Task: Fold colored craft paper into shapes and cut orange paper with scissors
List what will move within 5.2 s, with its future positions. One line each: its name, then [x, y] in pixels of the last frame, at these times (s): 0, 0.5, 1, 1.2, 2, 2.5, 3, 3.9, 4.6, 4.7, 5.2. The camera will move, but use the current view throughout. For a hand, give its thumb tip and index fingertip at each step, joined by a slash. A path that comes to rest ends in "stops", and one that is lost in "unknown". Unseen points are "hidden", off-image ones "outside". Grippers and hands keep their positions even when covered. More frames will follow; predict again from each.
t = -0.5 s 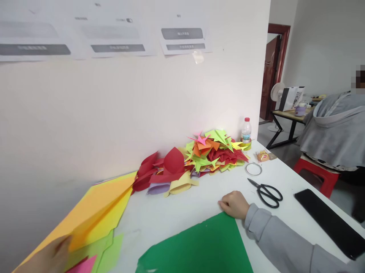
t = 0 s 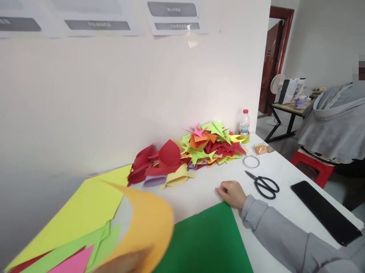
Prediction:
orange paper sheet: hidden hidden [198, 209] [196, 203] [197, 198] stops
right hand: [217, 189]/[222, 194] [227, 177]/[227, 179] [229, 190]/[225, 179] [225, 187]/[223, 179] [219, 213]/[213, 212] [220, 217]/[216, 215] [220, 214]/[217, 215] stops

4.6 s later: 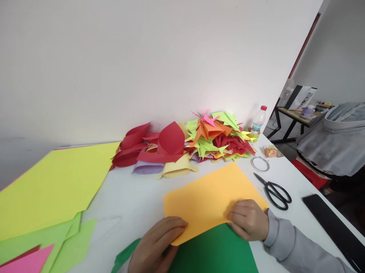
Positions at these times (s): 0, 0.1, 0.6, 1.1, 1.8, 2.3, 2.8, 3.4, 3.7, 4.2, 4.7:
orange paper sheet: [210, 201] [211, 201] [210, 201] [210, 201] [210, 209] [218, 206] [219, 206] [216, 212] [217, 209] [223, 216] [222, 217]
left hand: [175, 240]/[185, 231] [175, 240]/[185, 231] [175, 240]/[185, 231] [175, 238]/[185, 231] [175, 243]/[188, 232] [182, 235]/[186, 217] [204, 249]/[208, 226] [199, 248]/[207, 229] [205, 252]/[206, 228] [191, 244]/[202, 223] [194, 242]/[201, 222]
right hand: [230, 223]/[226, 222] [230, 223]/[226, 222] [230, 223]/[226, 222] [230, 223]/[227, 222] [229, 235]/[221, 213] [231, 219]/[243, 229] [230, 205]/[247, 212] [230, 213]/[247, 217] [235, 207]/[248, 214] [235, 214]/[244, 220] [234, 207]/[226, 203]

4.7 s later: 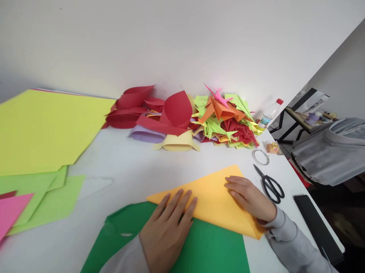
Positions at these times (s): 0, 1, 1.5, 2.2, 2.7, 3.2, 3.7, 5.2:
orange paper sheet: [218, 199] [220, 215] [219, 216] [222, 204] [219, 210] stops
left hand: [188, 218]/[197, 201] [198, 230]/[202, 210] [194, 235]/[199, 216] [183, 206]/[193, 197] [190, 214]/[192, 206] [182, 214]/[187, 201] [180, 217]/[181, 201] [186, 212]/[178, 196]

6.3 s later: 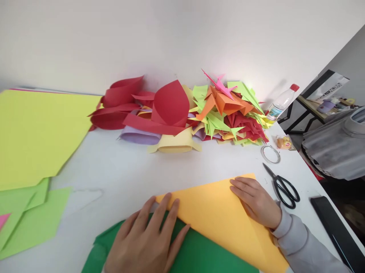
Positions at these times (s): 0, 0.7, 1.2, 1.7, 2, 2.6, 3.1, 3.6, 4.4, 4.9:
left hand: [183, 224]/[178, 201] [181, 225]/[179, 201] [183, 223]/[179, 201] [188, 222]/[181, 202] [190, 223]/[182, 201] [188, 223]/[181, 202] [181, 220]/[178, 201] [181, 221]/[179, 200] [180, 223]/[170, 199] [177, 233]/[173, 203]

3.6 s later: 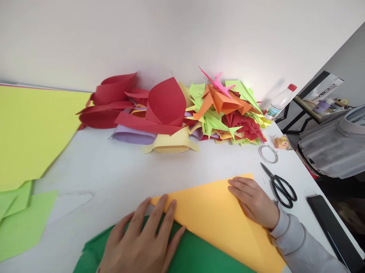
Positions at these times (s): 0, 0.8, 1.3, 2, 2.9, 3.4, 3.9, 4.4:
orange paper sheet: [224, 218] [228, 220] [229, 221] [231, 221] [229, 221] [227, 221] [226, 221] [231, 219]
left hand: [178, 224]/[176, 202] [177, 226]/[166, 201] [174, 236]/[170, 205] [166, 242]/[167, 203] [161, 234]/[162, 206] [158, 227]/[163, 206] [154, 225]/[162, 205] [158, 221]/[162, 197]

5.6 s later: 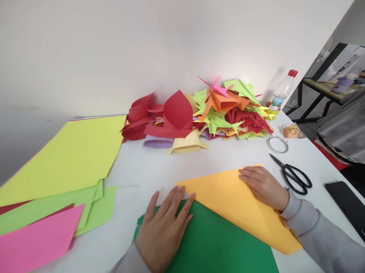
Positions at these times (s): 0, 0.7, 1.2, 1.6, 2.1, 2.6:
left hand: [190, 211]/[194, 195] [192, 210]/[195, 194] [186, 202]/[185, 184] [182, 205]/[189, 188] [187, 204]/[193, 189] [177, 202]/[188, 189]

